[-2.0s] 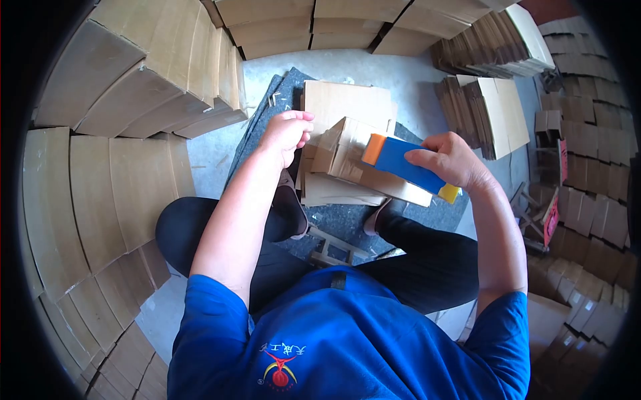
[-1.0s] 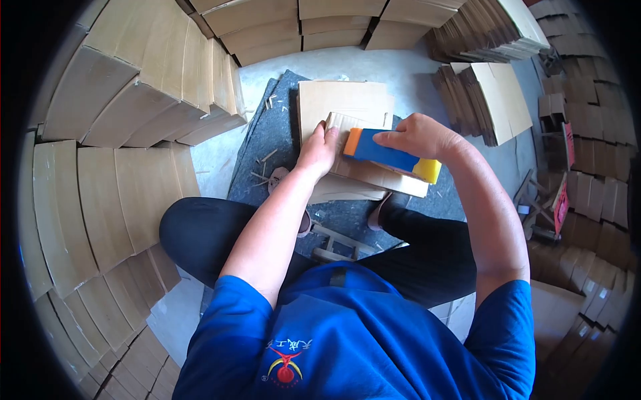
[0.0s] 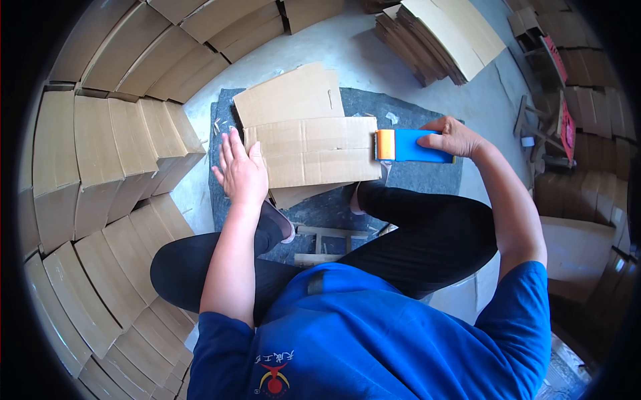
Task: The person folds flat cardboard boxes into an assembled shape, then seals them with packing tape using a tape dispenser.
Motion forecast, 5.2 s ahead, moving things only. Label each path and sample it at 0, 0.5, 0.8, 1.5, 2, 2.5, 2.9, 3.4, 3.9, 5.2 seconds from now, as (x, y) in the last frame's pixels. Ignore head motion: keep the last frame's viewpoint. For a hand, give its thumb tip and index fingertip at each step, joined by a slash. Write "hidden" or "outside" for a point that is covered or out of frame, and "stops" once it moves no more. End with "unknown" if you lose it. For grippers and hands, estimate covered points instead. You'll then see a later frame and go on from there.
blue and orange tape dispenser with yellow tape roll: (415, 145) (418, 146) (430, 146) (417, 167) (402, 166) (408, 167) (405, 175) (436, 163) hidden hidden
brown cardboard box: (314, 152) (318, 152) (319, 146) (325, 146) (320, 149) (304, 156) (302, 155) (307, 160) (311, 153) (325, 116)
left hand: (254, 144)/(232, 129) (389, 170)/(377, 113) (382, 164)/(373, 109) (367, 152)/(378, 134) (374, 159)/(374, 138) (366, 180)/(362, 148) (353, 174)/(348, 142) (279, 166)/(239, 141) (236, 160)/(248, 156) (285, 140)/(272, 128)
right hand: (419, 141)/(419, 138) (422, 143)/(419, 138) (438, 143)/(432, 137) (392, 191)/(393, 145) (379, 173)/(374, 142) (386, 176)/(375, 145) (383, 178)/(369, 142) (435, 176)/(432, 133) (410, 160)/(410, 148) (372, 141)/(375, 126)

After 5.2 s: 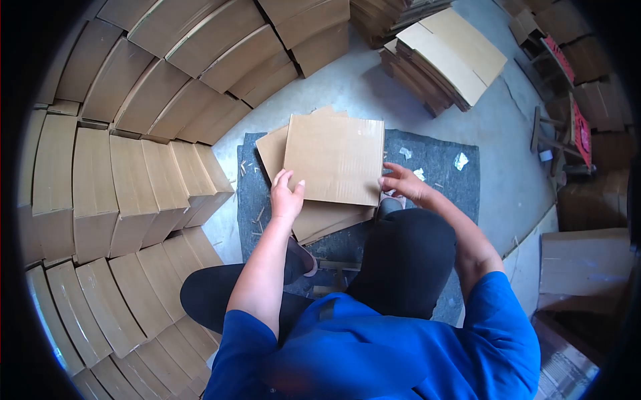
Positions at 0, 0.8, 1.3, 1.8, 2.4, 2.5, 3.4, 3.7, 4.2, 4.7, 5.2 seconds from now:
brown cardboard box: (334, 160) outside hidden hidden hidden hidden hidden hidden hidden hidden hidden
brown cardboard box: (316, 213) (316, 213) (316, 213) (316, 213) (313, 174) (317, 172) (319, 162) (292, 177) (311, 183) (310, 191) (306, 189)
left hand: (301, 183)/(289, 172) (262, 217)/(265, 199) (256, 263)/(254, 239) (227, 246)/(222, 229) (277, 198)/(278, 194) (292, 212)/(292, 210) (309, 208)/(308, 208) (308, 234)/(286, 206) (299, 180)/(297, 176) (274, 177)/(276, 181) (263, 167)/(251, 154)
right hand: (378, 180)/(384, 165) (448, 46)/(444, 40) outside (220, 9)/outside (329, 254)/(316, 221) (347, 238)/(334, 204) (376, 219)/(363, 185) (325, 223)/(323, 192) (301, 191)/(310, 181) (336, 207)/(337, 173) (346, 220)/(348, 185)

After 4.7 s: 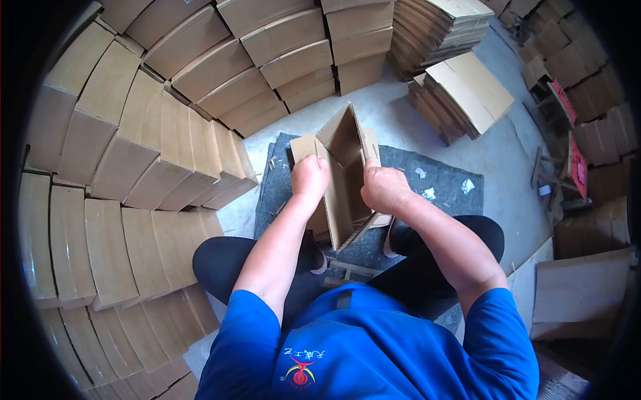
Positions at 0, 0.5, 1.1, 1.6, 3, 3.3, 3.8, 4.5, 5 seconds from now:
brown cardboard box: (346, 178) (342, 176) (346, 163) (342, 159) (347, 163) (344, 166) (345, 169) (349, 177) (346, 161)
left hand: (319, 158)/(317, 165) (312, 147)/(303, 135) (349, 207)/(352, 207) (345, 214)/(345, 206) (366, 162)/(349, 145) (360, 172)/(350, 152) (361, 175)/(350, 150) (348, 168)/(346, 162) (338, 134)/(334, 118)
right hand: (372, 185)/(375, 161) (375, 203)/(381, 174) (372, 201)/(385, 170) (377, 202)/(371, 174) (358, 208)/(356, 177) (368, 213)/(360, 187) (341, 139)/(344, 118) (362, 153)/(346, 120) (360, 150)/(346, 119)

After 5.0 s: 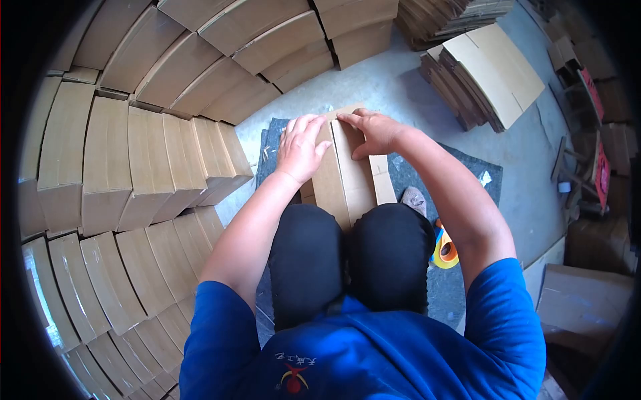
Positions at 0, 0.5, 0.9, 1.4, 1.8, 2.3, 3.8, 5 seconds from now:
blue and orange tape dispenser with yellow tape roll: (444, 249) (444, 249) (444, 249) (444, 249) (448, 241) (458, 180) (318, 121) (369, 109)
left hand: (328, 140)/(322, 118) (331, 139)/(324, 120) (331, 142)/(325, 120) (334, 140)/(328, 122) (333, 141)/(327, 122) (374, 158)/(383, 126) (296, 142)/(296, 143) (360, 124)/(368, 126)
right hand: (357, 157)/(340, 114) (341, 151)/(347, 114) (340, 150)/(346, 115) (462, 172)/(463, 171) (428, 247)/(441, 249) (455, 218)/(465, 196) (386, 127)/(408, 134) (404, 126)/(420, 134)

